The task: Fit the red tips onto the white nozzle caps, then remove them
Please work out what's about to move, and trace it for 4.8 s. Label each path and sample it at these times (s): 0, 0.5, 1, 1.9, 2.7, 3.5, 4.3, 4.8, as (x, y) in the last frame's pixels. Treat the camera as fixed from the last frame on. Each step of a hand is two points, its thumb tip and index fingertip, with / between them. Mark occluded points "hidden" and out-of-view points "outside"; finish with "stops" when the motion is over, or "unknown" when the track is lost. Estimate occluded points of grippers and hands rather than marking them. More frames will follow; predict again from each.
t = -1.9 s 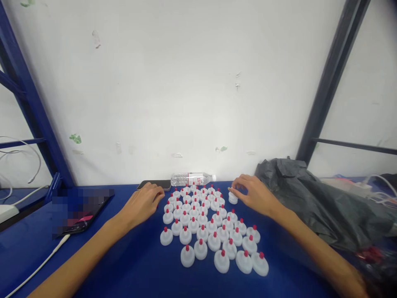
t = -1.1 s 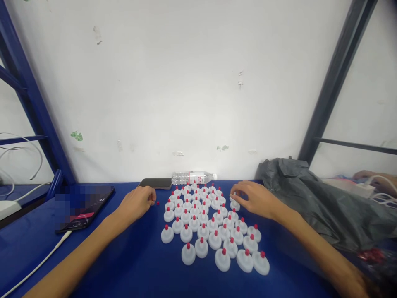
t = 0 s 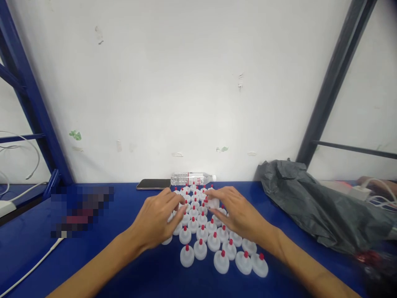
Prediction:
white nozzle cap: (213, 203) (203, 221) (235, 184) hidden hidden hidden hidden hidden
white nozzle cap: (218, 195) (218, 195) (218, 195) (218, 195) (218, 195) (222, 188) (200, 220) (227, 185)
small red tip: (207, 200) hidden hidden (148, 202) (149, 207) hidden (153, 207) (153, 207)
left hand: (184, 208)/(183, 208) (194, 218)/(189, 231) unknown
right hand: (212, 209)/(205, 195) (201, 229)/(194, 218) (234, 184)/(229, 182) (225, 198)/(223, 205) (224, 195)/(215, 194) (225, 191)/(219, 187) (201, 229)/(194, 225) (231, 187)/(224, 181)

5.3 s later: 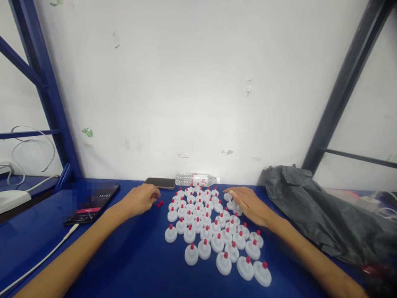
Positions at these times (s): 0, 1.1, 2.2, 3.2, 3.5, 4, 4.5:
white nozzle cap: (215, 193) (214, 185) (202, 213) (240, 188) (238, 194) (236, 196) (236, 197)
small red tip: (156, 198) hidden hidden (156, 207) stops
small red tip: hidden (215, 181) hidden hidden hidden hidden (153, 204)
left hand: (153, 202)/(159, 200) (175, 191)/(177, 192) (191, 215)/(195, 215) (152, 195)/(155, 197) (150, 202)/(152, 203) (148, 204)/(151, 207) (150, 206)/(154, 206)
right hand: (233, 193)/(223, 193) (221, 196)/(211, 188) (202, 224)/(196, 220) (238, 186)/(236, 187) (235, 189)/(235, 192) stops

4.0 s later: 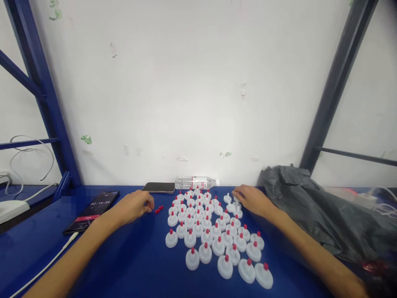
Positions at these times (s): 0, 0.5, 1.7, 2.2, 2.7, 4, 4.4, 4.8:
white nozzle cap: (215, 202) (215, 202) (219, 194) (205, 213) (204, 220) (198, 207) (234, 178) hidden
left hand: (148, 209)/(151, 212) (150, 211)/(155, 211) (158, 193)/(163, 193) (198, 222)/(192, 219) (193, 215)/(191, 221) (195, 199)/(185, 216) (151, 176)/(144, 190) (150, 197)/(149, 198)
right hand: (234, 192)/(234, 195) (234, 190)/(236, 195) (221, 200)/(215, 195) (209, 214)/(201, 214) (204, 221)/(197, 216) (207, 208)/(200, 215) (233, 179)/(229, 177) (220, 200)/(213, 192)

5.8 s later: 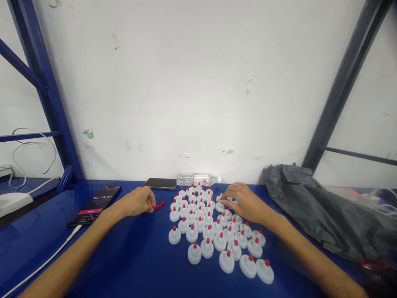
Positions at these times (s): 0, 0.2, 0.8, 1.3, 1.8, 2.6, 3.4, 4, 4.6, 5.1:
white nozzle cap: (220, 207) (221, 206) (221, 196) (206, 220) (231, 186) hidden hidden hidden hidden hidden
white nozzle cap: hidden hidden hidden hidden hidden hidden hidden hidden (225, 208) (205, 210)
small red tip: hidden hidden hidden hidden hidden (151, 195) (151, 205) hidden hidden (154, 209)
left hand: (150, 211)/(153, 209) (149, 211)/(153, 210) (167, 189)/(171, 188) (196, 217)/(196, 219) (164, 183)/(161, 194) (150, 196)/(152, 198) (149, 204)/(151, 205) (148, 200)/(152, 204) (154, 189)/(157, 192) (200, 223)/(198, 219)
right hand: (222, 202)/(221, 201) (222, 200)/(220, 200) (221, 199)/(215, 192) (205, 226)/(195, 208) (230, 189)/(223, 185) (222, 202)/(222, 208) (225, 197)/(223, 200) (220, 207)/(226, 212) (222, 203)/(224, 204) (215, 214)/(199, 210)

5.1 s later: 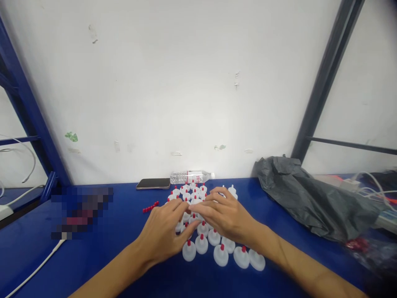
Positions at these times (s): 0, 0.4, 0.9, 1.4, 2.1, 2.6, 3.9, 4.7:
white nozzle cap: (197, 207) (196, 222) (197, 219) (218, 185) (223, 197) hidden hidden hidden
white nozzle cap: hidden hidden hidden hidden hidden (220, 206) (201, 219) (213, 193)
small red tip: hidden hidden hidden hidden hidden hidden (193, 215) (159, 204)
left hand: (193, 220)/(191, 217) (191, 219)/(191, 225) (187, 214)/(186, 226) unknown
right hand: (207, 211)/(190, 208) (202, 218)/(187, 212) (199, 224)/(191, 217) (217, 192)/(214, 188) (218, 200)/(213, 193) (219, 199)/(221, 200) (195, 234)/(204, 218) (211, 203)/(210, 199)

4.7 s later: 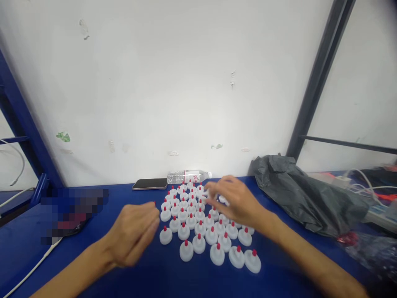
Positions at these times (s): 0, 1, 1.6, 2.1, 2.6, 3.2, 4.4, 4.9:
white nozzle cap: hidden (227, 209) (227, 200) (204, 208) (194, 230) (193, 223) (239, 205) (238, 205)
small red tip: (155, 204) (140, 199) (142, 205) stops
small red tip: hidden (229, 202) (230, 193) (200, 202) (185, 225) hidden hidden (136, 203)
left hand: (156, 223)/(152, 237) (140, 198)/(142, 199) (137, 205)/(142, 204) (166, 209)/(171, 195) (178, 239)/(179, 249) (181, 228)/(178, 237) (140, 193)/(141, 195) (134, 203)/(137, 204)
right hand: (207, 202)/(206, 199) (228, 206)/(230, 203) (229, 200)/(229, 199) (202, 212)/(203, 199) (191, 252)/(190, 223) (187, 238)/(186, 217) (242, 206)/(239, 199) (254, 232)/(245, 227)

